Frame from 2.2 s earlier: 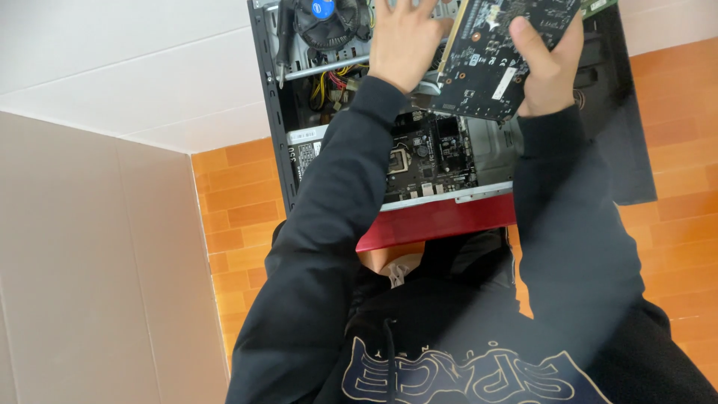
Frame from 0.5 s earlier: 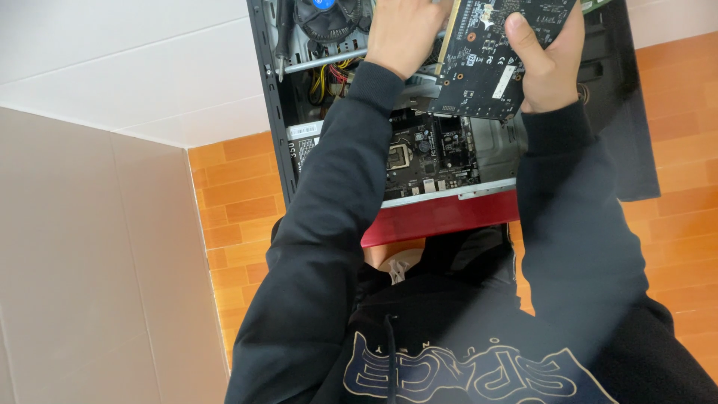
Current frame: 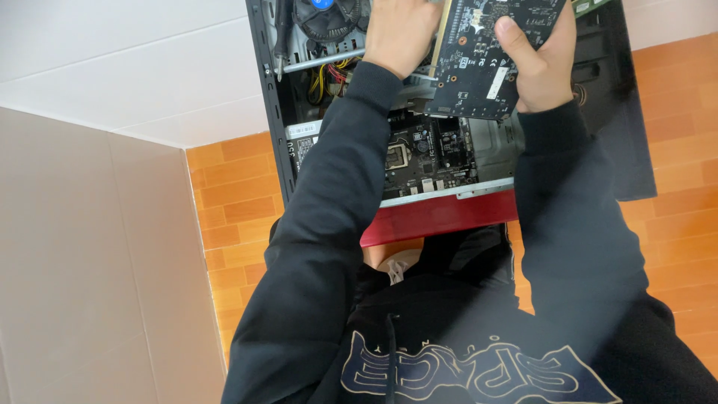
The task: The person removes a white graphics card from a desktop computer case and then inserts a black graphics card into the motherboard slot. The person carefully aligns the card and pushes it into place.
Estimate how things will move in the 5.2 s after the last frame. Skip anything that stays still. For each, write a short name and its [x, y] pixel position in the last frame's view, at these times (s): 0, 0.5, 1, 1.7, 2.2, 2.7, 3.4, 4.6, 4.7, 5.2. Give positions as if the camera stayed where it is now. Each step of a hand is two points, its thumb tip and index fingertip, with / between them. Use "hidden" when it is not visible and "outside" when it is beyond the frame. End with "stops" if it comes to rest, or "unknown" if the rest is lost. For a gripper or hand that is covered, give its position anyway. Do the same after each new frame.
black graphics card: [498, 35] [500, 32] [492, 36] [497, 34] [491, 39] [486, 45] [482, 43] [482, 28] stops
right hand: [505, 22]/outside [500, 26]/outside [480, 30]/outside [486, 27]/outside [478, 35]/outside [469, 39]/outside stops

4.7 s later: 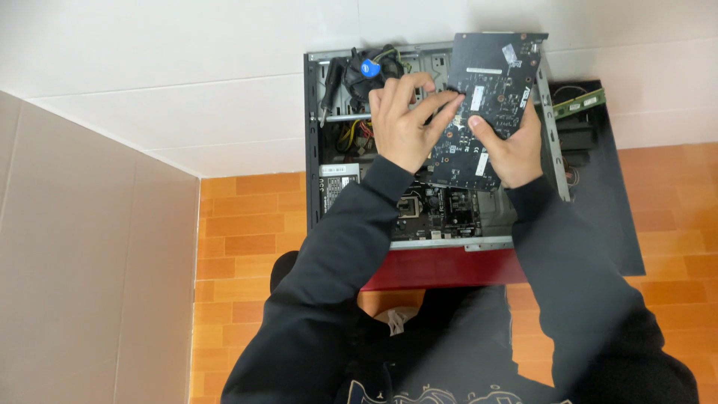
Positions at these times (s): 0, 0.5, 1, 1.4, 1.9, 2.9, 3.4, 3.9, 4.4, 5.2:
right hand: [473, 116]/[494, 85] [474, 117]/[497, 84] [469, 114]/[493, 96] [465, 113]/[490, 98] [467, 111]/[493, 98] [462, 118]/[490, 97] [461, 118]/[490, 99] [464, 116]/[492, 99] [460, 118]/[488, 100] [456, 118]/[485, 102]

